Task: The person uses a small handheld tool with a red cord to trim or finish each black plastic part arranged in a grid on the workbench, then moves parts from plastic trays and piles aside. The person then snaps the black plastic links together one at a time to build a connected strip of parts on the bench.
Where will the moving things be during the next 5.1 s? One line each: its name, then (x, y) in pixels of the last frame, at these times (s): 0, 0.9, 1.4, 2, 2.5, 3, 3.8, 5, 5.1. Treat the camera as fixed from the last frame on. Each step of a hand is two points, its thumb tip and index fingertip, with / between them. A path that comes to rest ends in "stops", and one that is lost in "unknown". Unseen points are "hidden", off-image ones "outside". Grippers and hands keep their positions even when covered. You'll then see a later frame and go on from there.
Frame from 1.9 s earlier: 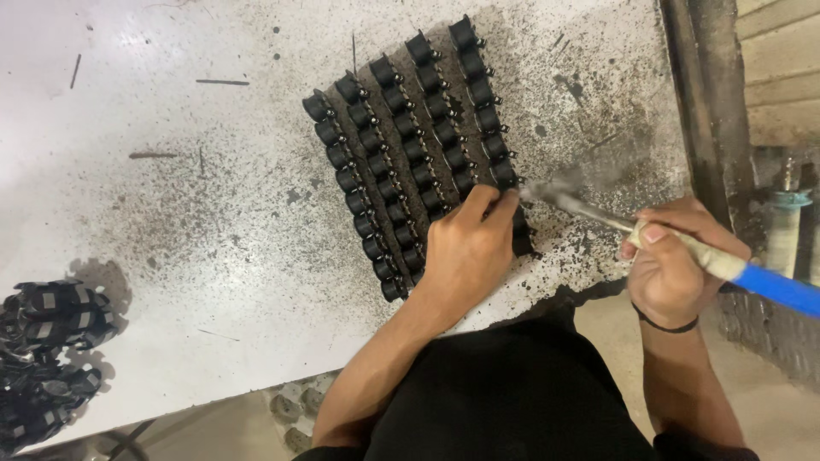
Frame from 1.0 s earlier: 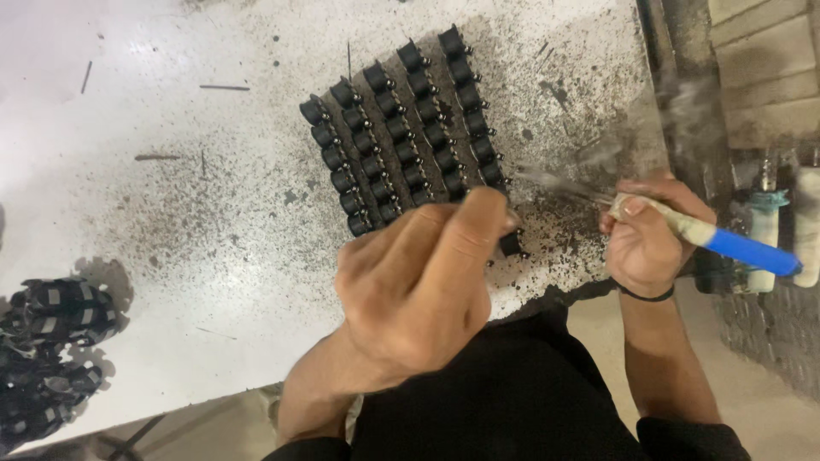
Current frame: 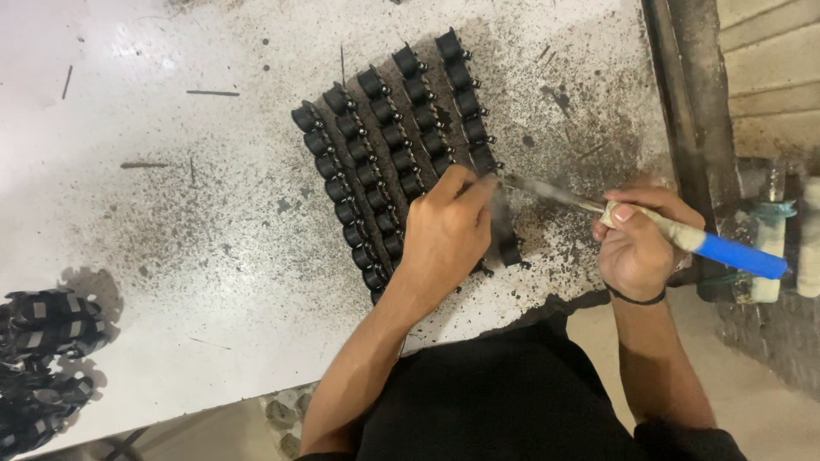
soldering iron with blue and cream handle: (669, 230) (674, 217) (669, 198) (667, 195) (663, 198) (666, 191) (677, 181) (671, 156) (671, 156)
long thin strand of solder wire: hidden hidden (388, 326) (397, 325) (403, 324) (406, 316) (405, 314) stops
left hand: (485, 198)/(498, 181) (480, 192)/(491, 173) (461, 146)/(482, 114) (477, 171)/(484, 155) (476, 166)/(483, 154) (479, 165)/(484, 150) (481, 150)/(481, 146) (477, 136)/(482, 122) (480, 136)/(485, 124)
right hand: (628, 207)/(620, 202) (641, 200)/(628, 200) (628, 173)/(619, 171) (630, 171)/(618, 172) (621, 173)/(610, 171) (626, 171)/(613, 171) (643, 160)/(630, 161) (632, 132)/(620, 129) (631, 132)/(620, 129)

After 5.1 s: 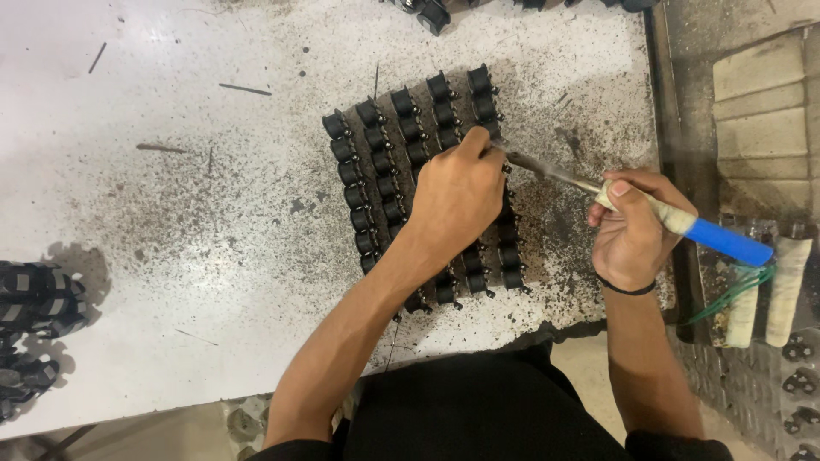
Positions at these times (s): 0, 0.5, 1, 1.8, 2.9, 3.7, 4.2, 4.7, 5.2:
soldering iron with blue and cream handle: (659, 211) (660, 213) (662, 210) (654, 185) (654, 179) (657, 177) (665, 158) (646, 153) (649, 151)
long thin strand of solder wire: (396, 328) (402, 323) (407, 306) (397, 297) hidden (407, 273) (392, 307) (395, 274) (393, 278)
left hand: (489, 169)/(495, 159) (490, 173)/(495, 157) (487, 164)/(493, 155) (477, 131)/(497, 107) (483, 137)/(492, 130) (486, 132)/(488, 129) (496, 88)/(515, 73) (475, 111)/(486, 103) (477, 107)/(482, 107)
right hand: (626, 185)/(615, 181) (631, 184)/(624, 180) (626, 184)/(617, 180) (621, 159)/(613, 151) (617, 152)/(612, 144) (620, 153)/(614, 145) (632, 131)/(622, 128) (610, 128)/(604, 121) (612, 124)/(605, 119)

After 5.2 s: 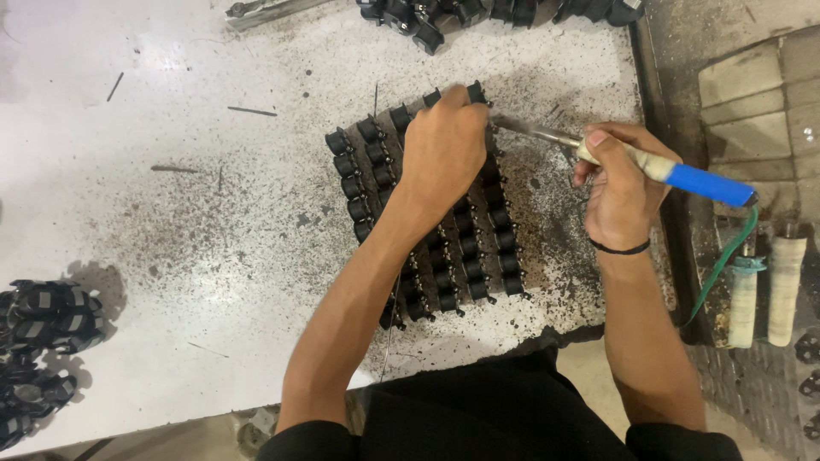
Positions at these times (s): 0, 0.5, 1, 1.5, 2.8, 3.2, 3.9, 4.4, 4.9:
soldering iron with blue and cream handle: (641, 160) (642, 159) (658, 135) (632, 130) (630, 130) (654, 134) outside hidden hidden
long thin strand of solder wire: (397, 289) (406, 266) (405, 282) (398, 258) (404, 252) (394, 262) hidden hidden (272, 288)
left hand: (474, 123)/(478, 123) (475, 121)/(477, 119) (506, 91)/(518, 75) (459, 106)/(474, 96) (470, 94)/(473, 93) (446, 102)/(451, 98) (152, 302)/(165, 290) (285, 308)/(272, 276) (224, 403)/(222, 399)
right hand: (603, 135)/(597, 131) (603, 133)/(598, 127) (617, 109)/(610, 104) (594, 111)/(590, 104) (595, 108)/(589, 101) (616, 102)/(610, 97) outside (714, 257)/(700, 252) (299, 208)/(285, 208)

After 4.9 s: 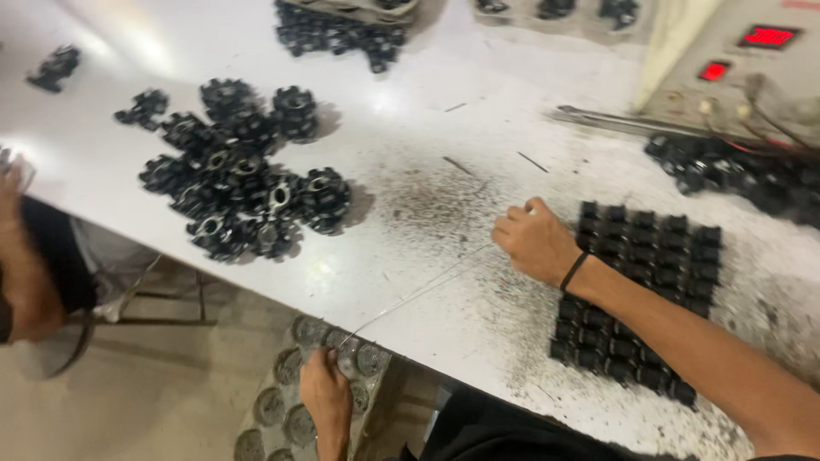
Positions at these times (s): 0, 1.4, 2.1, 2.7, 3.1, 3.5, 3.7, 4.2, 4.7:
long thin strand of solder wire: (416, 293) (430, 261) stops
two-pronged test probe with red cord: hidden outside outside outside (786, 413) (784, 453) (779, 442) (744, 444) (748, 434)
left hand: (342, 349)/(338, 346) (463, 290)/(453, 265) outside outside outside outside outside outside outside
right hand: (514, 245)/(505, 239) outside outside outside (819, 431)/(799, 391) (803, 455)/(788, 420) (774, 430)/(783, 420) (743, 433)/(741, 429) (752, 426)/(749, 420)

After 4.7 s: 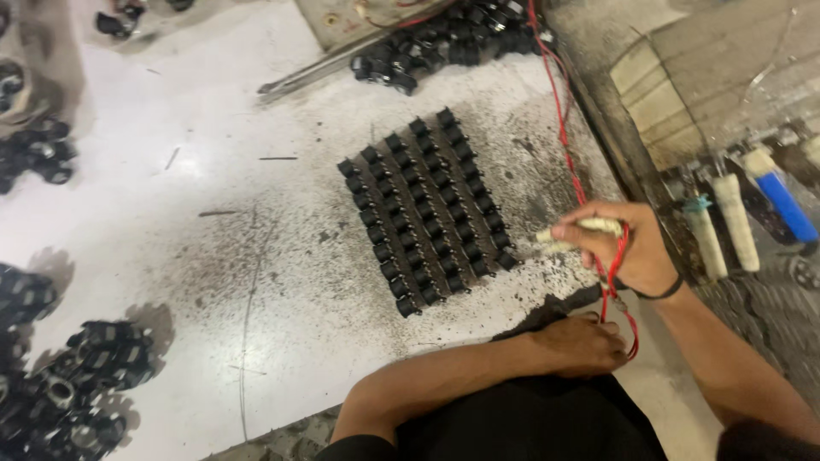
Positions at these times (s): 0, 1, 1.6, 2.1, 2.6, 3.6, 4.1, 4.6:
two-pronged test probe with red cord: (577, 232) (552, 199) (543, 176) (533, 155) (527, 119) (507, 82) (491, 81) (469, 94)
left hand: (602, 369)/(609, 361) (594, 370)/(646, 358) (610, 357)/(677, 358) (605, 364)/(671, 352) (623, 359)/(673, 339) (628, 351)/(667, 315) (630, 347)/(664, 309) (629, 341)/(663, 309)
right hand: (563, 235)/(561, 230) (535, 201)/(536, 195) (528, 182)/(525, 178) (519, 158)/(517, 154) (511, 126)/(513, 124) (493, 88)/(494, 85) (477, 84)/(480, 82) (456, 99)/(457, 95)

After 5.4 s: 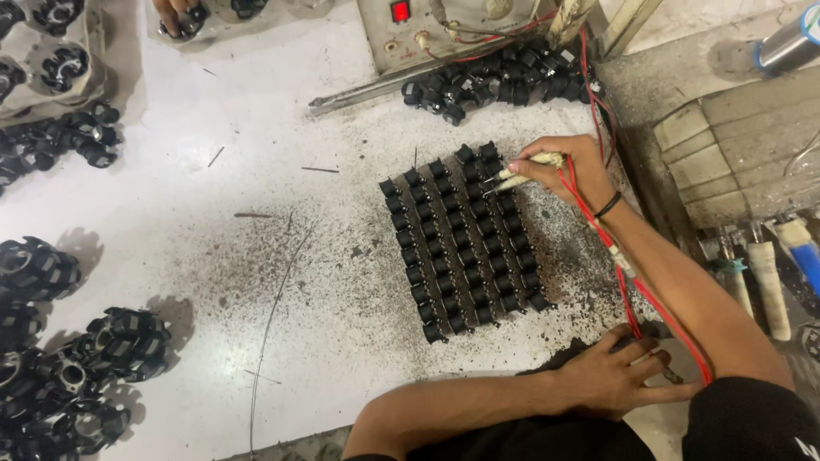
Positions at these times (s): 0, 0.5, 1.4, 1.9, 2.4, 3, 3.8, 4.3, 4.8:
two-pronged test probe with red cord: (528, 166) (529, 188) (535, 210) (540, 226) (549, 254) (553, 268) (568, 308) (539, 298) (529, 281)
left hand: (648, 391)/(693, 393) (641, 401)/(694, 407) (644, 399)/(687, 414) (647, 389)/(688, 414) (646, 394)/(691, 415) (627, 394)/(624, 387) (630, 409)/(626, 402) stops
right hand: (515, 168)/(519, 163) (518, 190)/(520, 183) (523, 214)/(523, 205) (526, 229)/(527, 218) (534, 255)/(536, 245) (537, 272)/(539, 262) (550, 310)/(553, 298) (523, 306)/(521, 296) (515, 286)/(513, 275)

